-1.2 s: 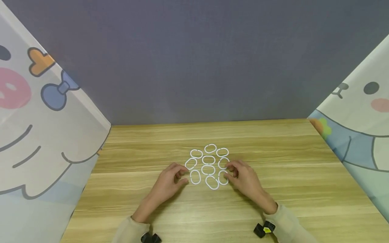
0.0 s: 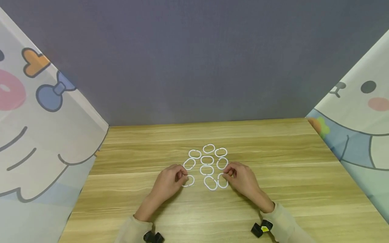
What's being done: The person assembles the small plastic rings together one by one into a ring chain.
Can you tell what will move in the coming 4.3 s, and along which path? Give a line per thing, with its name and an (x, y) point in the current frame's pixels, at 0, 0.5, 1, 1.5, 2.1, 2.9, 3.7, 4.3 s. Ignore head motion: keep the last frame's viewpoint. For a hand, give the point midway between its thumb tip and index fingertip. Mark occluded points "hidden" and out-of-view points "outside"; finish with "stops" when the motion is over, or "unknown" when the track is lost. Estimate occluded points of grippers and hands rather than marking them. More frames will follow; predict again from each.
white plastic ring: (188, 181) (188, 181) (187, 178) (190, 174) (193, 173) (195, 174) (198, 176) (198, 178)
white plastic ring: (222, 180) (224, 181) (224, 180) (219, 177) (211, 179) (206, 178) (204, 173) (202, 169)
left hand: (186, 181) (183, 182) (184, 177) (184, 175) (187, 177) (190, 178) (192, 182) (194, 185)
right hand: (224, 178) (225, 178) (225, 176) (220, 174) (212, 175) (207, 176) (209, 173) (209, 172)

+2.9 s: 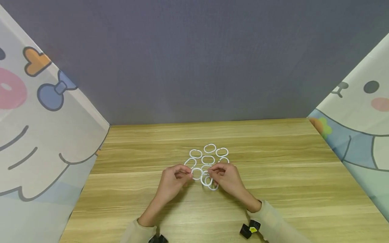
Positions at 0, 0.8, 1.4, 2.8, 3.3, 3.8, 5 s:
white plastic ring: (196, 174) (199, 176) (199, 178) (195, 179) (188, 177) (185, 180) (184, 179)
white plastic ring: (207, 178) (205, 173) (203, 169) (197, 172) (189, 173) (186, 174) (185, 174)
left hand: (191, 178) (193, 182) (194, 185) (191, 177) (183, 177) (180, 177) (179, 176)
right hand: (208, 176) (210, 173) (210, 171) (205, 176) (205, 173) (201, 167) (186, 162)

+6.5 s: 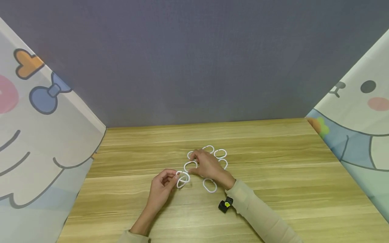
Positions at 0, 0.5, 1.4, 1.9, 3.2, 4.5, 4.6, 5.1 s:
white plastic ring: (191, 166) (191, 165) (190, 162) (192, 164) (190, 167) (192, 169) (193, 171) (192, 175)
right hand: (188, 170) (189, 168) (191, 161) (191, 164) (191, 170) (194, 170) (194, 170) (193, 174)

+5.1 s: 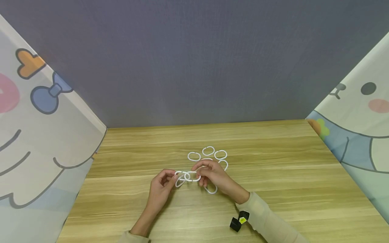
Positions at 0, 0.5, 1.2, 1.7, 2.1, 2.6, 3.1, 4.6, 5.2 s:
white plastic ring: (181, 182) (181, 183) (186, 184) (192, 188) stops
white plastic ring: (182, 175) (183, 177) (187, 181) stops
left hand: (176, 179) (177, 180) (178, 180) (181, 185) (183, 186) (180, 184) stops
right hand: (194, 175) (192, 179) (192, 180) (192, 181) (191, 182) (192, 180) (195, 173) (195, 163) (196, 164)

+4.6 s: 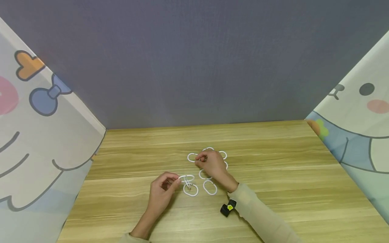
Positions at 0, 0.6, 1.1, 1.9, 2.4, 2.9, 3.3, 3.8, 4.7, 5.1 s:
white plastic ring: (193, 157) (196, 157) (196, 151) (197, 158) (193, 163) (189, 168) (188, 168) (190, 171) (195, 180) (194, 182)
right hand: (195, 164) (196, 165) (197, 156) (202, 160) (198, 166) (193, 171) (192, 172) (194, 173) (198, 178) (197, 181)

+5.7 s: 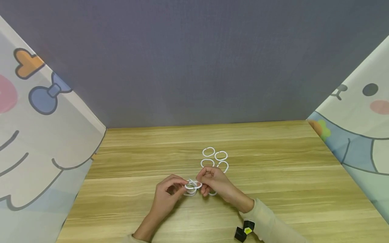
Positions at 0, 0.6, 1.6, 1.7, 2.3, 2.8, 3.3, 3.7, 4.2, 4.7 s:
white plastic ring: (211, 190) (211, 190) (211, 190) (211, 190) (211, 190) (209, 192) (208, 190) (208, 186) (207, 181) (199, 179)
right hand: (196, 184) (198, 184) (210, 188) (211, 190) (210, 202) (213, 203) (212, 199) (213, 194) (213, 188) (205, 186)

